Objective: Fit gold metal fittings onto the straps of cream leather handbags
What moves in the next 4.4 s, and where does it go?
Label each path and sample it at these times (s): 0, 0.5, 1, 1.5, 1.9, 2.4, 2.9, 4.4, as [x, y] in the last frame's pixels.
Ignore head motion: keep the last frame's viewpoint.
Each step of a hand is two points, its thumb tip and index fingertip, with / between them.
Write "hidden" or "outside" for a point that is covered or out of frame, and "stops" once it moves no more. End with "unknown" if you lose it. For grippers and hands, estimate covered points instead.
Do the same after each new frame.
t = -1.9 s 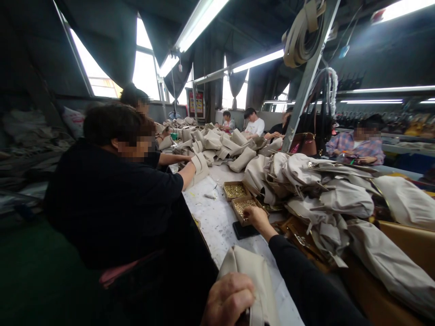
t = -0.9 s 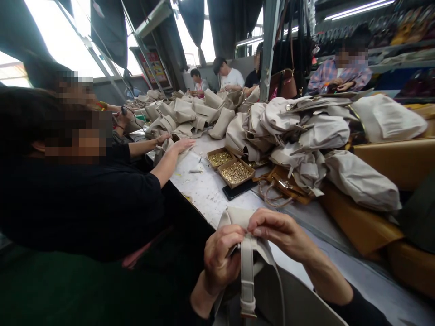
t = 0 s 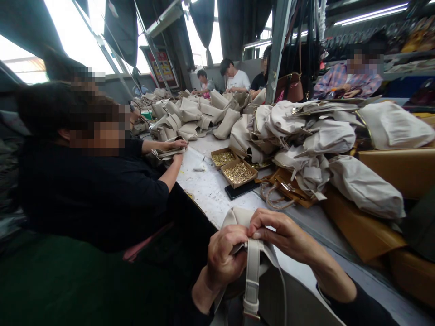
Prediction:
cream leather handbag: [264, 276] [265, 281] [265, 282] [268, 284] [271, 284] [266, 283] [263, 275] [286, 243]
left hand: [249, 244]/[249, 243] [249, 247]/[248, 247] [247, 249]/[236, 246] [248, 249]/[238, 246] [249, 250]/[241, 247] [248, 247]/[236, 240] [244, 247]/[235, 244] unknown
right hand: [252, 233]/[252, 239] [246, 240]/[256, 243] [256, 241]/[254, 243] [251, 242]/[254, 246] [248, 246]/[254, 247] [253, 241]/[251, 243] [245, 242]/[251, 247] [346, 268]/[326, 262]

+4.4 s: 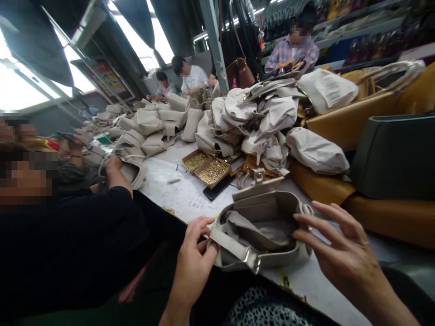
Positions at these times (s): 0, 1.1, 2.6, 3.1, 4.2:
cream leather handbag: [258, 232] [281, 259] [270, 289] [260, 292] [269, 250]
right hand: [309, 237]/[293, 237] [327, 238]/[313, 214] [318, 246]/[301, 246] [294, 254]/[285, 254] [271, 205]/[273, 212]

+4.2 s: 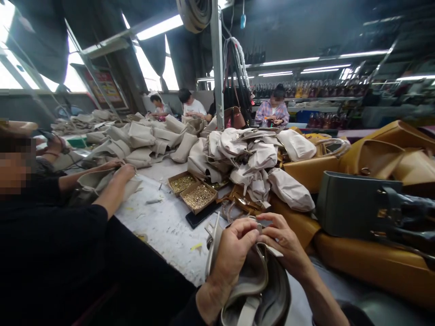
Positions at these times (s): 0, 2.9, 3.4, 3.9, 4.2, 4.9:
cream leather handbag: [255, 285] hidden hidden [256, 264] [266, 269] [270, 271]

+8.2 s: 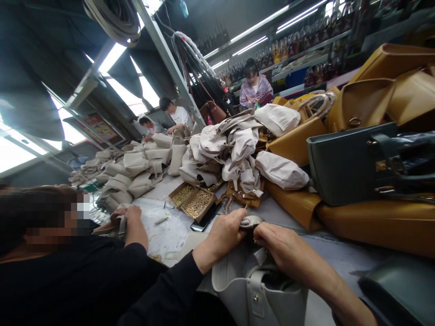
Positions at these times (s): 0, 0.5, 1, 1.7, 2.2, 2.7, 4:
cream leather handbag: [250, 281] [253, 276] [257, 282] [261, 288] [257, 286] [256, 285] [258, 290]
left hand: [242, 227]/[246, 220] [244, 226]/[254, 214] [252, 218]/[255, 219] [256, 220]/[257, 219] [255, 220]/[256, 219] [256, 221]/[256, 219] [252, 221]/[253, 220]
right hand: [263, 240]/[259, 246] [262, 236]/[261, 241] [262, 233]/[262, 239] [260, 231]/[260, 234] [261, 229]/[259, 231] [260, 229]/[257, 231] [258, 224]/[263, 229]

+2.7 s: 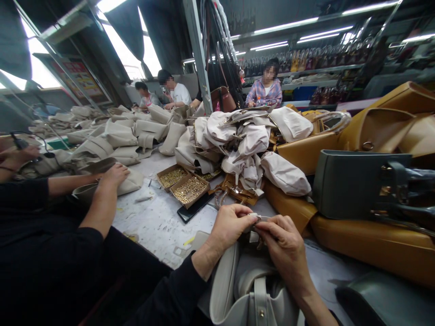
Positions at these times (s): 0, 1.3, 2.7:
left hand: [257, 219]/[256, 216] [253, 218]/[252, 217] [241, 222]/[245, 212]
right hand: [260, 227]/[256, 229] [255, 222]/[261, 228] [252, 217]/[255, 212]

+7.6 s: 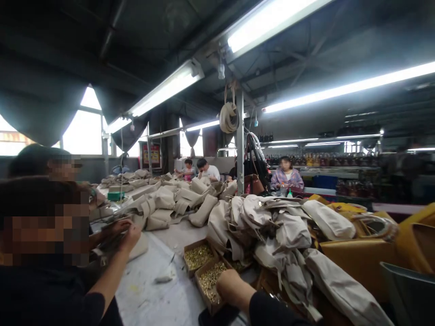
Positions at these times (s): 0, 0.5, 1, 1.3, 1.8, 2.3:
small gold metal fitting: hidden hidden [279, 262] outside outside hidden

